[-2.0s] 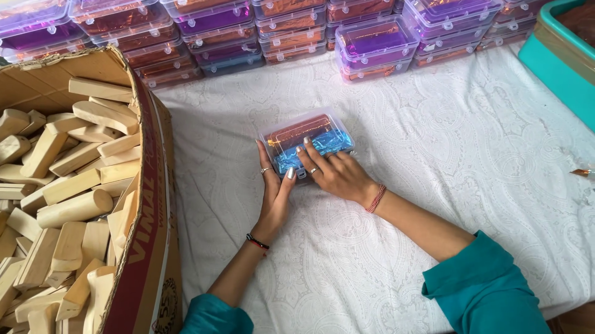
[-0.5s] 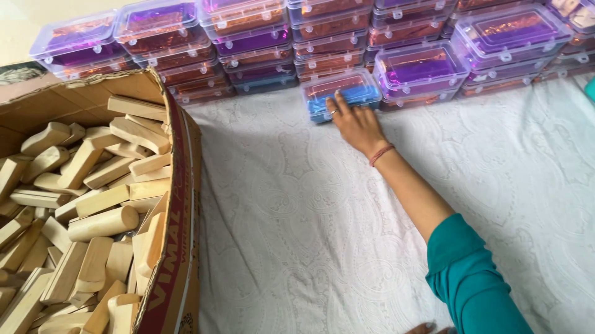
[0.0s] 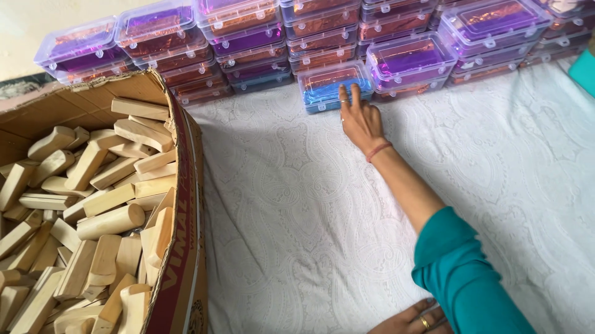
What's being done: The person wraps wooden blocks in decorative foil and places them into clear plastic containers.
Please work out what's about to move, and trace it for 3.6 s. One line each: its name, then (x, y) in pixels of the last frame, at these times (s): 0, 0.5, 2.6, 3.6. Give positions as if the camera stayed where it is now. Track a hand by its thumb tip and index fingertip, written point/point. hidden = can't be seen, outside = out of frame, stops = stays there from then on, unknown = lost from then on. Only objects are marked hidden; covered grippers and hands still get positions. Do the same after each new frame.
clear plastic container with blue and copper foil blocks: (335, 87) (316, 93) stops
yellowish curved wooden block: hidden hidden (30, 96) (296, 188)
pale curved wooden block: hidden hidden (72, 128) (315, 188)
right hand: (350, 108)/(346, 87) (376, 216)/(368, 198) (346, 277)/(348, 277) (327, 298)/(317, 289)

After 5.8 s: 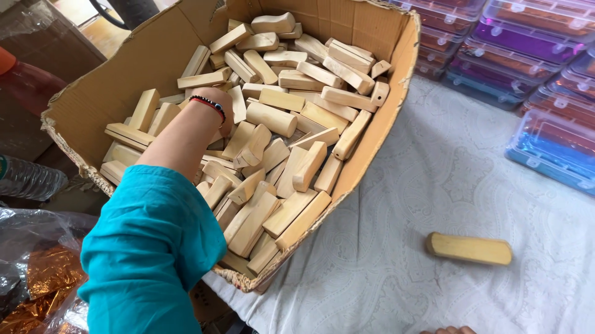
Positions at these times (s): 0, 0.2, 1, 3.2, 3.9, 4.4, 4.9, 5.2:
yellowish curved wooden block: (470, 249) (470, 249) (470, 249) (470, 249) (499, 244) (493, 264) (502, 267) (513, 267)
grooved wooden block: hidden hidden (421, 76) (422, 199) stops
white wiping cloth: hidden hidden hidden (459, 233) outside (556, 264) (482, 275) (499, 284)
left hand: (221, 135)/(217, 119) (223, 138)/(222, 124) (382, 82)/(408, 47) unknown

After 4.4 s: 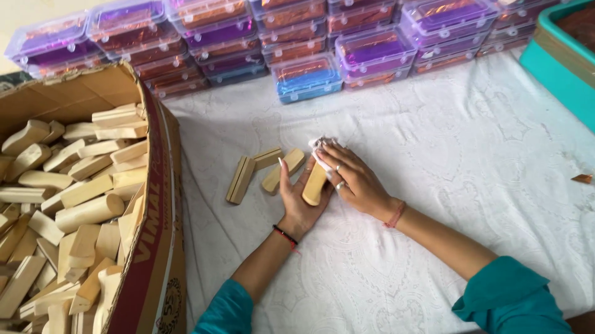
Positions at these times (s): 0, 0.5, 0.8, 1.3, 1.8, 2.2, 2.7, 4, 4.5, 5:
yellowish curved wooden block: (316, 180) (319, 177) (322, 172) (321, 171) (327, 165) (325, 172) (322, 158) (316, 175) (311, 160) (325, 179)
white wiping cloth: (325, 154) (306, 195) (317, 191) (313, 196) (359, 147) (341, 165) (305, 172) (327, 148) (297, 175) (338, 149)
left hand: (280, 163)/(321, 155) (275, 165)/(321, 155) (276, 162)/(324, 157) (284, 162)/(324, 156) (313, 167)/(329, 165) (312, 171)/(329, 166) (309, 171)/(326, 168) (302, 172)/(321, 180) (300, 171)/(319, 175) (314, 174)/(328, 190)
right hand: (325, 180)/(310, 164) (326, 213)/(307, 198) (325, 207)/(317, 188) (317, 218)/(313, 212) (366, 155)/(361, 145) (339, 171)/(328, 160) (321, 196)/(312, 185) (342, 176)/(324, 159) (320, 202)/(302, 191) (337, 175)/(327, 154)

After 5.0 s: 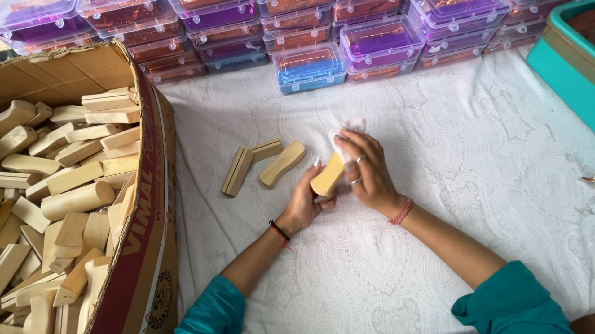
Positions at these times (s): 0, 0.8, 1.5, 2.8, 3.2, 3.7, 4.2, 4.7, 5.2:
yellowish curved wooden block: (330, 173) (321, 173) hidden (322, 168) (349, 184) (326, 177) (337, 186) (332, 158) (325, 177)
white wiping cloth: (346, 141) (333, 137) (323, 174) (317, 155) (356, 153) (340, 140) (344, 162) (309, 187) (330, 158)
left hand: (318, 166)/(332, 183) (311, 166)/(323, 170) (314, 174)/(326, 174) (304, 162)/(328, 173) (337, 185)/(349, 180) (313, 168)/(332, 166) (334, 182)/(345, 175) (311, 170)/(326, 168) (317, 167)/(330, 175)
right hand: (344, 168)/(334, 146) (327, 181)/(321, 170) (327, 184)/(320, 165) (324, 192)/(315, 174) (365, 150)/(353, 152) (340, 170)/(328, 154) (355, 158)/(346, 149) (321, 201)/(315, 193) (335, 185)/(326, 164)

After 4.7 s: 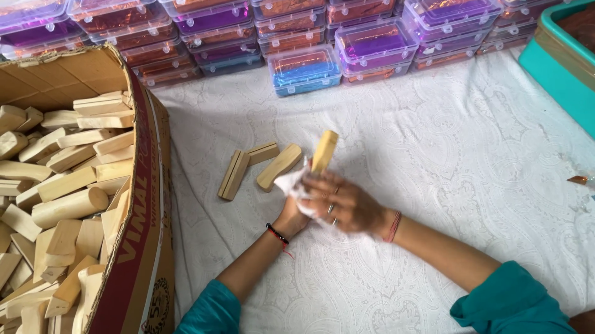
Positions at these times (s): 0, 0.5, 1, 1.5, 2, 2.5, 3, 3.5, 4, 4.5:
yellowish curved wooden block: (322, 158) (314, 177) (315, 167) (315, 162) (343, 157) (436, 100) (442, 106) stops
pale curved wooden block: (279, 166) (279, 166) (279, 166) (279, 166) (279, 166) (313, 164) (330, 168) (335, 164) (331, 169) (331, 168)
white wiping cloth: (299, 187) (320, 158) (324, 163) (295, 190) (370, 145) (442, 115) (328, 179) (327, 162) (329, 165) (339, 151)
left hand: (302, 170)/(317, 168) (307, 167)/(320, 175) (308, 171)/(323, 179) (293, 169)/(316, 170) (308, 168)/(322, 164) (316, 173)/(311, 142) (329, 183)/(313, 157) (328, 184)/(303, 146) (331, 187)/(303, 146) (330, 181)/(318, 157)
right hand: (312, 201)/(305, 193) (325, 184)/(316, 164) (331, 175)/(325, 160) (311, 212)/(302, 188) (366, 150)/(363, 135) (443, 123)/(437, 112) (336, 174)/(326, 162) (331, 186)/(313, 173) (340, 181)/(324, 162) (350, 168)/(335, 156)

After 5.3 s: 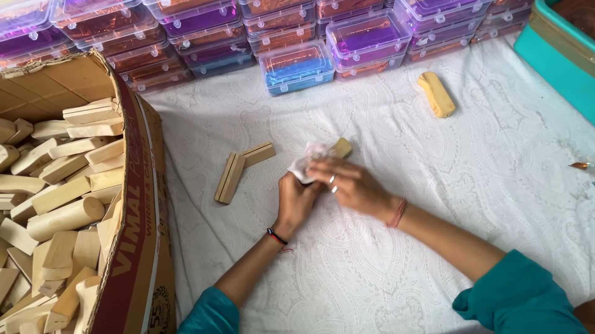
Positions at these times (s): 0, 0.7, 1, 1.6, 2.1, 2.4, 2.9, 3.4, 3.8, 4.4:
white wiping cloth: (309, 161) (335, 139) (351, 135) (339, 140) (327, 150) (345, 139) (347, 140) (347, 139) (353, 135) (346, 134)
left hand: (320, 182)/(318, 168) (321, 180)/(313, 154) (323, 180)/(315, 160) (320, 177)/(316, 155) (321, 180)/(315, 157) (324, 183)/(317, 156) (322, 182)/(318, 163) (323, 176)/(318, 164) (322, 179)/(314, 153) (318, 173)/(313, 164)
right hand: (333, 178)/(312, 171) (348, 166)/(332, 157) (354, 155)/(342, 142) (351, 165)/(333, 150) (345, 176)/(323, 165) (356, 166)/(338, 149) (358, 161)/(347, 147) stops

